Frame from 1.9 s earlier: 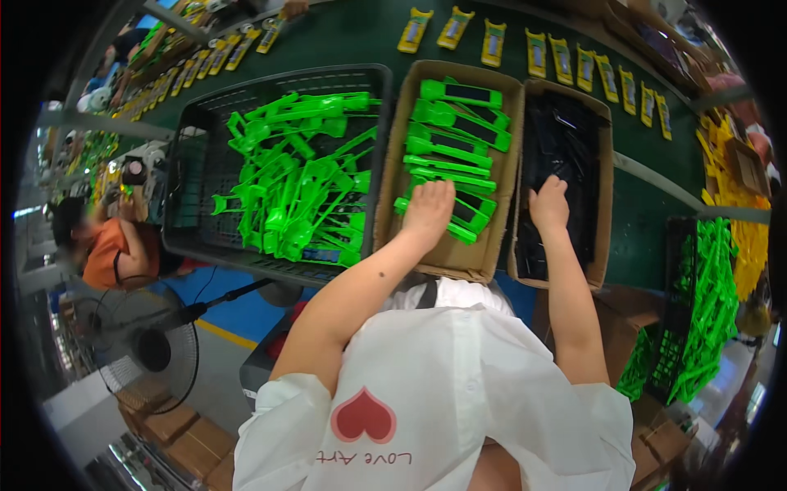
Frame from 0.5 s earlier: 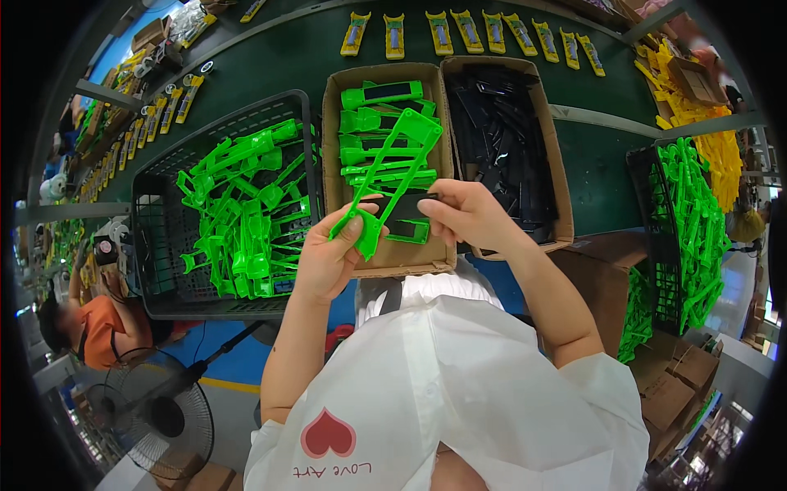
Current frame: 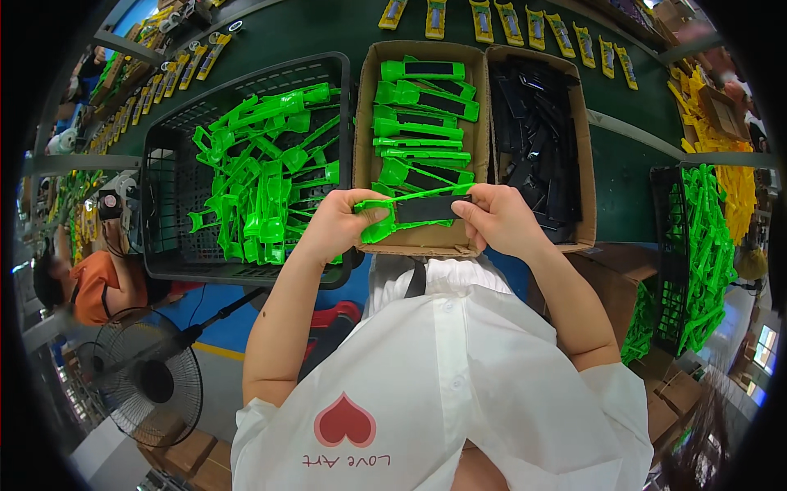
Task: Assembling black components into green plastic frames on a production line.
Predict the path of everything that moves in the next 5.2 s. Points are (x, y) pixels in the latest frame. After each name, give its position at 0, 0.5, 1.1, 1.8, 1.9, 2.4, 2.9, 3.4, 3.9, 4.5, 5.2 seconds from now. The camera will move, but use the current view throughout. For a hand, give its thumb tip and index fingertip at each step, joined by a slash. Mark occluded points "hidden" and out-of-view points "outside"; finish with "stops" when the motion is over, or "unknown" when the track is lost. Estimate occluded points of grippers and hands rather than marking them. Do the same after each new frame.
green plastic frame: (416, 214) (414, 214) (427, 218) (422, 180) (431, 165) stops
black rectangular panel: (430, 209) (431, 212) (433, 215) (431, 179) (437, 164) stops
green plastic frame: hidden hidden hidden hidden hidden hidden (364, 133) (427, 137) (443, 130) (463, 146) (465, 155)
black rectangular panel: hidden hidden hidden hidden hidden (532, 177) (471, 185) (457, 178) (468, 157) (438, 166) (439, 166)
left hand: (386, 211)/(390, 206) (385, 213)/(387, 208) (394, 219)/(401, 209) (394, 192)/(396, 187) (396, 177)/(398, 171) (297, 155)/(286, 148) (336, 169)/(358, 164) (406, 179)/(414, 173) (412, 171)/(421, 164) (401, 189)/(415, 159) (412, 199)/(425, 172)
right hand: (458, 207)/(471, 222) (457, 210)/(472, 224) (451, 213)/(466, 208) (508, 183)/(526, 187) (509, 175)/(529, 176) (531, 169)/(530, 176) (464, 180)/(462, 171) (456, 193)/(458, 192) (461, 182)/(471, 153) (467, 172)/(458, 184) (464, 178)/(456, 190)

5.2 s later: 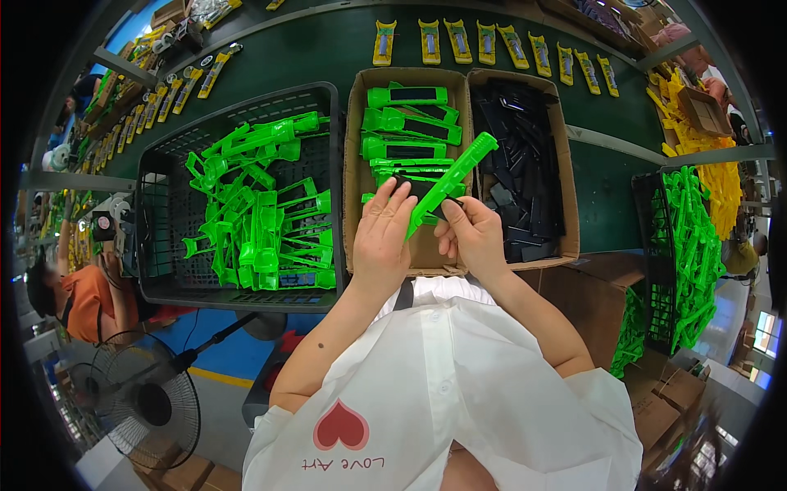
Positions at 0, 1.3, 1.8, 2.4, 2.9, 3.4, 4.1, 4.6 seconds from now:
green plastic frame: (449, 182) (418, 229) (394, 214) (402, 213) (402, 213) hidden hidden hidden
black rectangular panel: (424, 194) (427, 232) (405, 216) (405, 214) (405, 214) hidden hidden hidden
green plastic frame: hidden hidden hidden (263, 233) (314, 187) (413, 239) (415, 230) (416, 232)
black rectangular panel: hidden hidden hidden (531, 231) (450, 214) (429, 235) (422, 226) (423, 230)
left hand: (400, 225)/(411, 199) (405, 240)/(397, 234) (386, 243)/(379, 217) (263, 243)/(249, 245) (304, 224)/(303, 212) (386, 237)/(391, 232) (380, 240)/(386, 231) (384, 244)/(390, 236)
right hand: (448, 203)/(441, 215) (440, 229)/(458, 218) (478, 215)/(494, 212) (528, 216)/(541, 225) (476, 215)/(477, 223) (452, 234)/(458, 241) (463, 222)/(475, 212) (455, 226)/(454, 208)

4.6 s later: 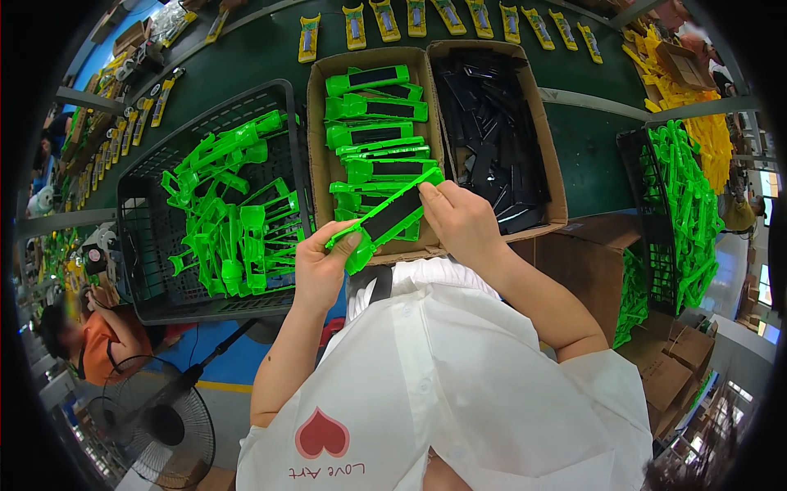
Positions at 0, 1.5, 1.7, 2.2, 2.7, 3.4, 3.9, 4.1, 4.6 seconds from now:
green plastic frame: (387, 217) (388, 227) (393, 228) (376, 202) (391, 192) hidden hidden hidden hidden
black rectangular panel: (393, 214) (393, 226) (396, 228) (387, 202) (393, 190) hidden hidden hidden hidden
green plastic frame: hidden hidden hidden hidden hidden (357, 213) (381, 228) (386, 224) (395, 225)
black rectangular panel: hidden hidden hidden hidden (504, 164) (405, 219) (402, 221) (401, 216) (409, 225)
left hand: (356, 234)/(362, 224) (373, 232)/(363, 229) (380, 236)/(365, 229) (368, 228)/(369, 217) (356, 188)/(341, 178) (331, 227)/(343, 224) (362, 225)/(369, 220) (365, 224)/(371, 219) (396, 225)/(389, 219)
right hand: (429, 205)/(425, 187) (412, 218)/(423, 216) (413, 222)/(427, 219) (447, 213)/(455, 207) (499, 157)/(503, 159) (428, 209)/(432, 217) (420, 214)/(430, 219) (418, 212)/(444, 209) (415, 220)/(436, 208)

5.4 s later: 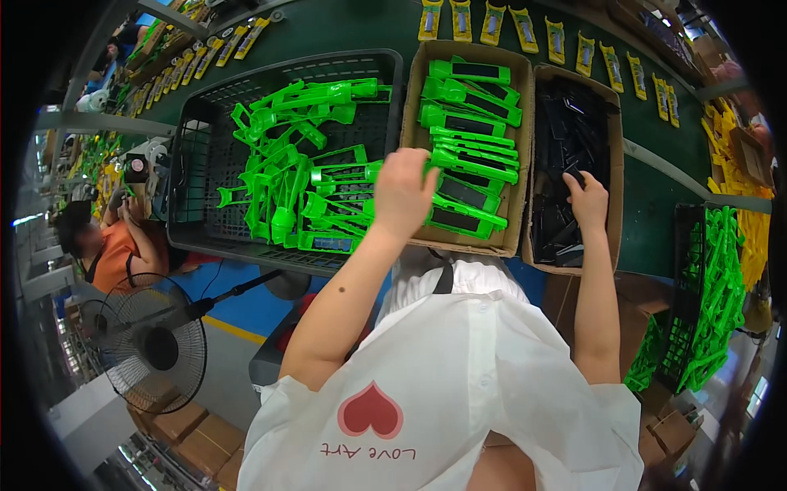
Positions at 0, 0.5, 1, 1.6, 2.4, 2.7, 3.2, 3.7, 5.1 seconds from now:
green plastic frame: hidden (303, 164) (458, 204) (455, 218) (467, 216) (452, 187) (458, 189) (458, 189) hidden
black rectangular panel: (574, 179) (537, 198) (477, 215) (469, 215) (479, 218) (455, 189) (463, 191) (463, 191) hidden
green plastic frame: hidden hidden hidden hidden hidden hidden hidden (312, 168) (445, 221)
black rectangular panel: hidden hidden hidden hidden hidden hidden (585, 187) (517, 191) (463, 219)
left hand: (429, 175)/(423, 164) (264, 190)/(267, 183) (421, 204)/(427, 199) (425, 211)/(432, 207) (460, 218)/(446, 213) (422, 227)/(422, 193) (343, 164)/(342, 154) (334, 174)/(323, 164) (416, 212)/(419, 209)
right hand: (565, 176)/(573, 176) (560, 191)/(562, 208) (497, 218)/(499, 225) (485, 217)/(494, 229) (482, 217)/(507, 209) (521, 204)/(536, 209) (585, 184)/(582, 187) (515, 210)/(521, 209) (481, 216)/(483, 228)

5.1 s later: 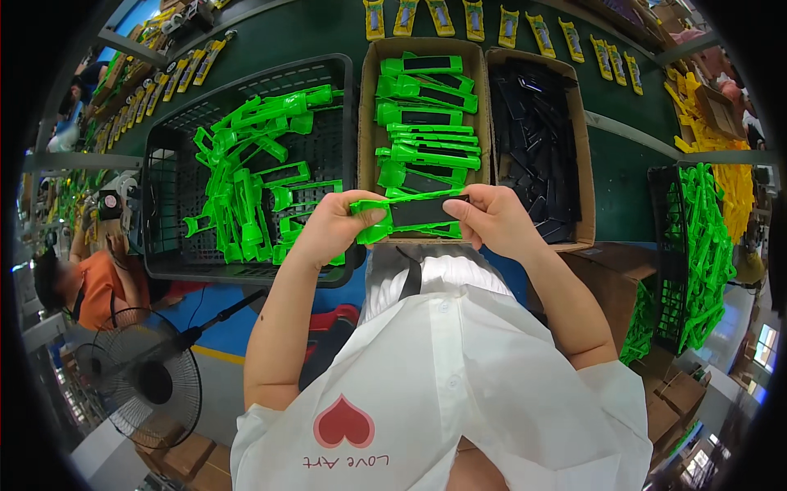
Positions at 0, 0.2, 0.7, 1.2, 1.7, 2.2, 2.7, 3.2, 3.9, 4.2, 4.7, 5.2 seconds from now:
green plastic frame: (409, 214) (410, 216) (426, 212) (426, 184) (426, 183) (426, 183) hidden hidden hidden hidden hidden hidden
black rectangular panel: (428, 210) (424, 211) (429, 211) (428, 185) (430, 184) (430, 184) hidden hidden hidden hidden hidden hidden
green plastic frame: hidden hidden hidden hidden hidden (292, 201) (328, 168) (431, 215) (434, 218) (436, 214) (417, 185) (421, 182)
black rectangular panel: hidden hidden hidden hidden (547, 174) (515, 176) (456, 189) (450, 213) (439, 215) (448, 216) (424, 186) (425, 182)
left hand: (383, 211)/(387, 208) (386, 209)/(389, 206) (401, 218)/(394, 208) (406, 212)/(395, 168) (387, 176)/(375, 149) (278, 205)/(273, 200) (307, 196)/(310, 182) (406, 214)/(412, 211) (402, 221)/(403, 212) (440, 223)/(427, 220) (410, 189)/(395, 143) (280, 167)/(279, 157)
right hand: (447, 206)/(452, 218) (446, 204)/(458, 217) (450, 210)/(467, 201) (480, 204)/(492, 196) (543, 189)/(552, 182) (517, 184)/(515, 169) (483, 197)/(484, 202) (471, 209)/(471, 217) (458, 213)/(474, 209) (448, 224)/(480, 206) (518, 199)/(533, 199) (540, 192)/(546, 189)

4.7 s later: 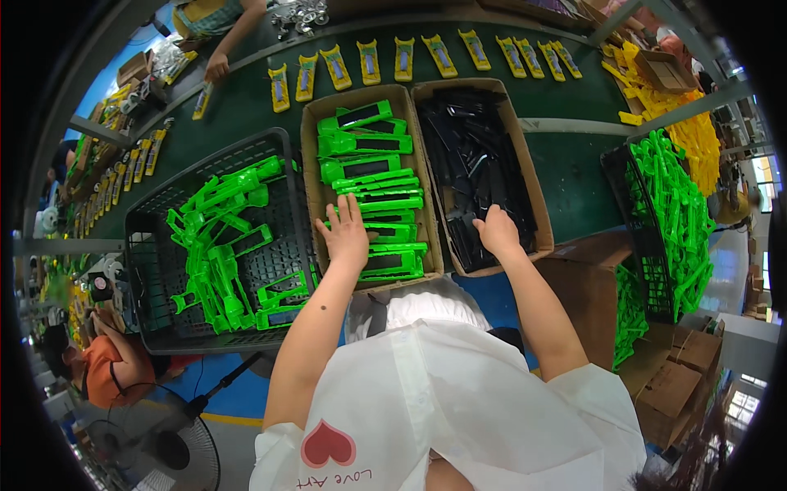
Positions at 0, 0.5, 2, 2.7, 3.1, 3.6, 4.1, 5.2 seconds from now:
green plastic frame: (242, 245) (244, 241) (383, 264) (392, 255) (374, 230) (381, 244) stops
black rectangular panel: hidden (498, 206) (400, 258) (399, 255) (380, 230) (384, 242) stops
bunch of green plastic frames: hidden hidden hidden (247, 291) (247, 291) (247, 291) (254, 282) (271, 256)
left hand: (368, 235)/(345, 195) (248, 236)/(244, 227) (360, 262)/(367, 256) (386, 267)/(372, 261) (372, 268)/(358, 215) (354, 221)/(323, 192) (239, 245)/(231, 249) (252, 185)/(247, 177)
right hand: (474, 221)/(489, 217) (492, 210)/(498, 205) (420, 250)/(422, 253) (413, 252)/(434, 242) (440, 240)/(452, 224) (497, 212)/(504, 216) (506, 230)/(514, 233) (490, 232)/(498, 233)

